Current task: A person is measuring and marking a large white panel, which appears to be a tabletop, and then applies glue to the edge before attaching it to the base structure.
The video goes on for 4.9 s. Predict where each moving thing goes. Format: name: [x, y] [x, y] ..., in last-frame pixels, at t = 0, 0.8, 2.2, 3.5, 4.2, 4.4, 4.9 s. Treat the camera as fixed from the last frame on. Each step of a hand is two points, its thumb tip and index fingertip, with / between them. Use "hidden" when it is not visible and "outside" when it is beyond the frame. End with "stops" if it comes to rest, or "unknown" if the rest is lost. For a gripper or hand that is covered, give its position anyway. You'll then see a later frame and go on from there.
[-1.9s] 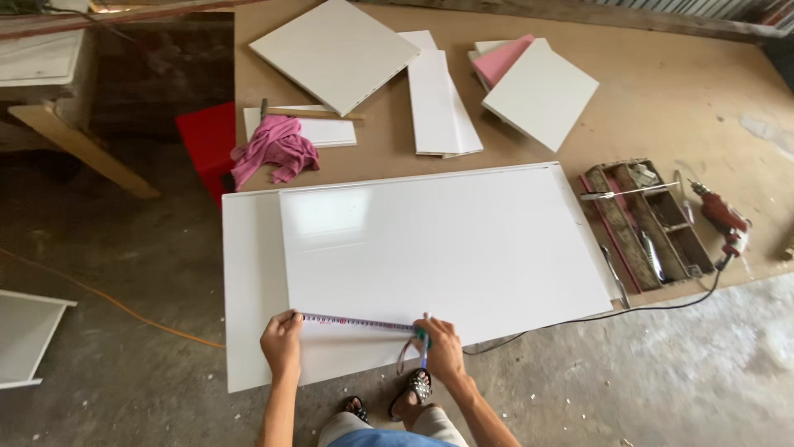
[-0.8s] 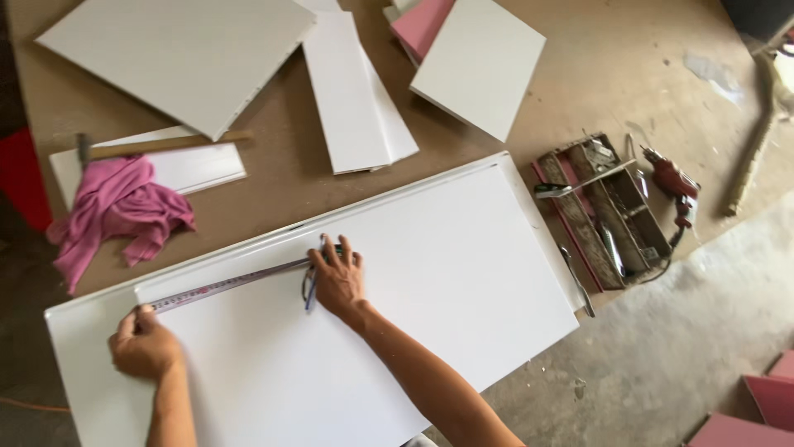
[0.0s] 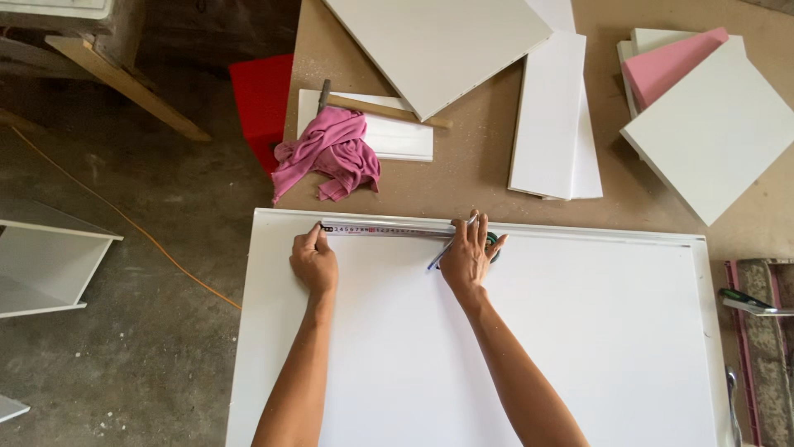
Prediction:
green tape measure: [489, 245] [478, 246] [476, 246] [448, 392] [451, 428] stops
blue ballpoint pen: [448, 246] [372, 235] [371, 237] [432, 413] [431, 444] stops
left hand: [320, 232]/[319, 224] [326, 239]/[324, 227] [325, 240]/[323, 230] [300, 410]/[300, 411] [304, 434]/[304, 432] stops
right hand: [456, 255]/[453, 233] [347, 237]/[343, 235] [349, 239]/[345, 240] [441, 411]/[428, 398] [429, 444]/[428, 432] outside/[428, 431] outside/[428, 433]

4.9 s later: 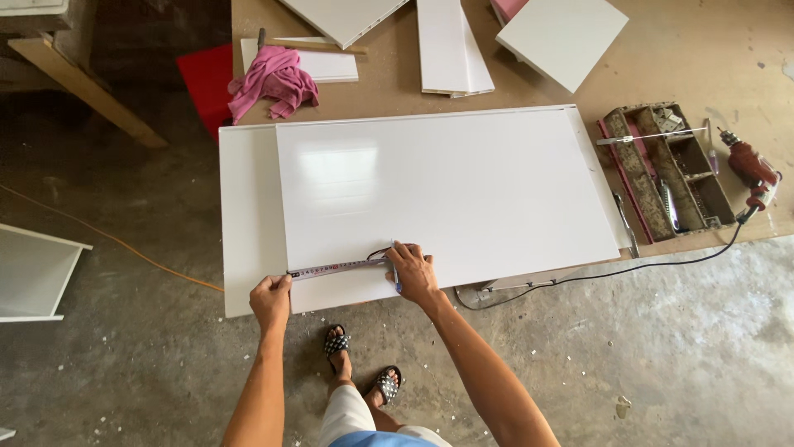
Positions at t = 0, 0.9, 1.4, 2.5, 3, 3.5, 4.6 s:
green tape measure: [404, 256] [406, 267] [411, 281] [407, 281] [407, 280] [408, 282] [376, 242]
blue ballpoint pen: [397, 273] [394, 281] [369, 282] [335, 286] [334, 288] [369, 286] [341, 248]
left hand: [292, 280]/[291, 282] [291, 290]/[292, 291] [298, 286]/[292, 295] [295, 283]/[291, 293] [295, 284]/[291, 295] [296, 288]/[292, 296] [295, 250]/[290, 260]
right hand: [390, 283]/[389, 264] [389, 280]/[391, 276] [355, 276]/[361, 256] [315, 292]/[313, 291] [313, 294]/[311, 293] [345, 276]/[341, 272] [318, 254]/[316, 251]

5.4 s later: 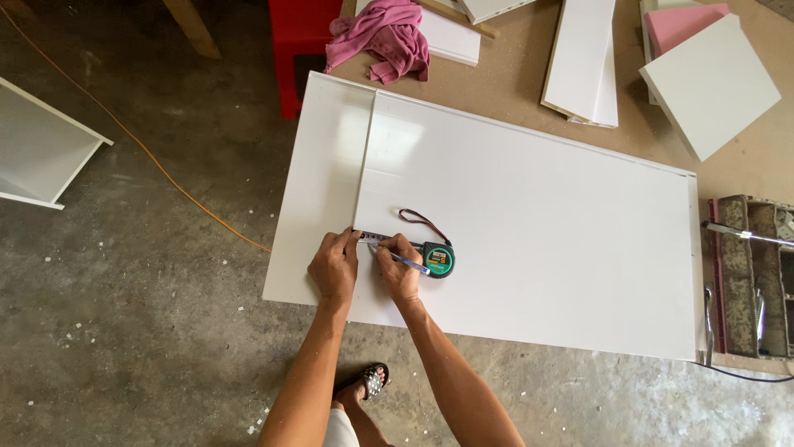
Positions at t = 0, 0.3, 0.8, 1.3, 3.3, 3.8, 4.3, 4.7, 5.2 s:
green tape measure: [438, 260] [436, 260] [434, 261] [432, 259] [599, 241] stops
blue ballpoint pen: [402, 260] [402, 258] [401, 258] [401, 258] [691, 209] [727, 160] [790, 191] outside [550, 134]
square off-white panel: [710, 86] [710, 86] [710, 86] [710, 86] [710, 86] [714, 87] [737, 69] [562, 198] [485, 278]
right hand: [380, 253]/[378, 252] [380, 253]/[378, 251] [380, 253]/[378, 253] [380, 254]/[377, 252] [676, 198]/[697, 203] [717, 130]/[698, 139] [755, 177]/[758, 152] outside [527, 136]/[552, 139]

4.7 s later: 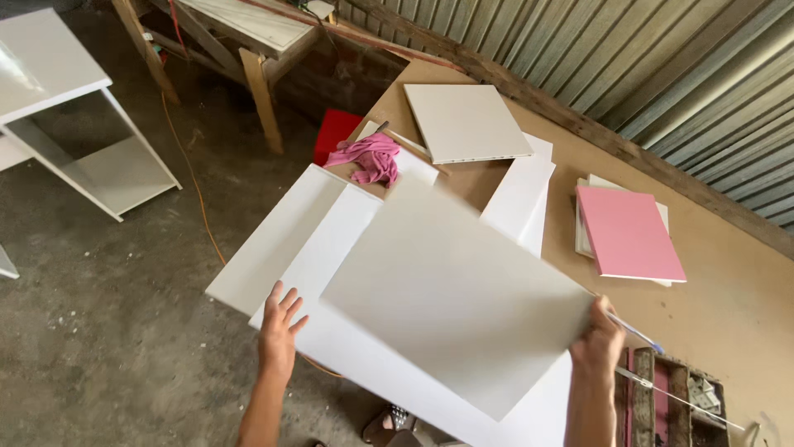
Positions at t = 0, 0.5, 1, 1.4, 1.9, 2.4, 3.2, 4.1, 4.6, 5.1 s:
blue ballpoint pen: [634, 332] [419, 228] [369, 193] [378, 198] [380, 200] [383, 200] [385, 198] [385, 194] stops
square off-white panel: [457, 296] [375, 342] [378, 292] [372, 291] [373, 291] [374, 290] [377, 291] [377, 287] [379, 282] [382, 279]
left hand: [271, 310]/[280, 292] [308, 398]/[305, 395] [343, 347]/[350, 368] [315, 334]/[288, 330] [303, 327]/[279, 321] [297, 323]/[283, 325] [297, 325]/[282, 325] [284, 315]/[274, 317] stops
right hand: [591, 307]/[598, 325] [403, 226]/[421, 233] [355, 192]/[365, 191] [364, 197]/[368, 195] [368, 197]/[373, 197] [372, 198]/[377, 198] stops

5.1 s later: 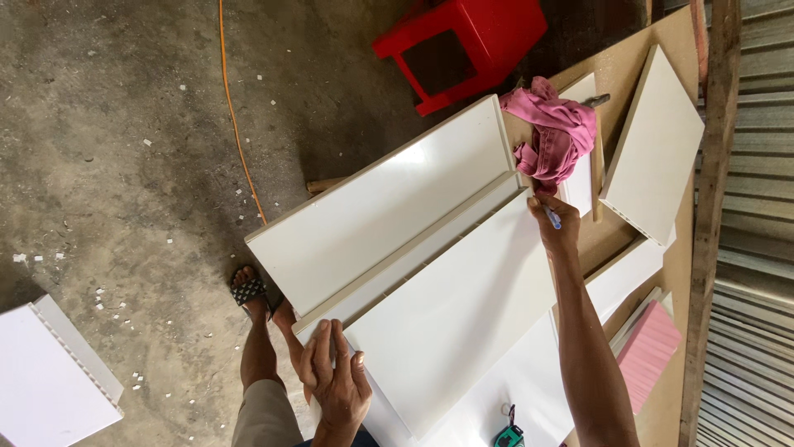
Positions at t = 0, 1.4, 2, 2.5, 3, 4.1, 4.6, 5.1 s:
blue ballpoint pen: [551, 215] [540, 201] [574, 184] [553, 177] [544, 176] [537, 176] [529, 350] [398, 377]
square off-white panel: [459, 310] [451, 306] [449, 309] [439, 306] [440, 314] [436, 315] [445, 316] [445, 316]
left hand: [359, 363]/[339, 329] [420, 390]/[436, 368] [423, 369]/[435, 360] [426, 369]/[433, 362] [419, 374]/[433, 360] [390, 405]/[432, 365] [387, 417]/[415, 386] [408, 198]/[455, 189]
right hand: [530, 205]/[531, 203] [531, 210]/[529, 205] [539, 189]/[533, 195] [528, 195]/[526, 197] [512, 194]/[517, 198] [508, 198]/[513, 201] [532, 325]/[531, 319] [408, 350]/[412, 351]

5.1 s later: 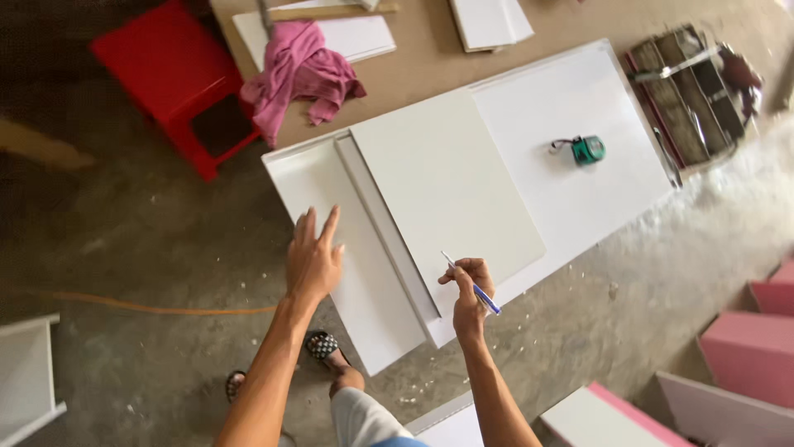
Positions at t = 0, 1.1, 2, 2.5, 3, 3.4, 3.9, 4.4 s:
blue ballpoint pen: [473, 284] [411, 246] [421, 251] [425, 257] [415, 252] [415, 254] [459, 285] [457, 332]
left hand: [340, 254]/[336, 213] [367, 219]/[385, 200] [367, 213]/[385, 199] [365, 212]/[386, 198] [366, 214]/[386, 199] [366, 214]/[386, 199] [368, 219]/[384, 199] [370, 229]/[384, 197]
right hand: [456, 273]/[458, 267] [398, 242]/[398, 238] [406, 247]/[410, 247] [410, 254]/[413, 254] [401, 244]/[399, 244] [401, 245]/[398, 247] [441, 269]/[436, 267] [443, 320]/[440, 318]

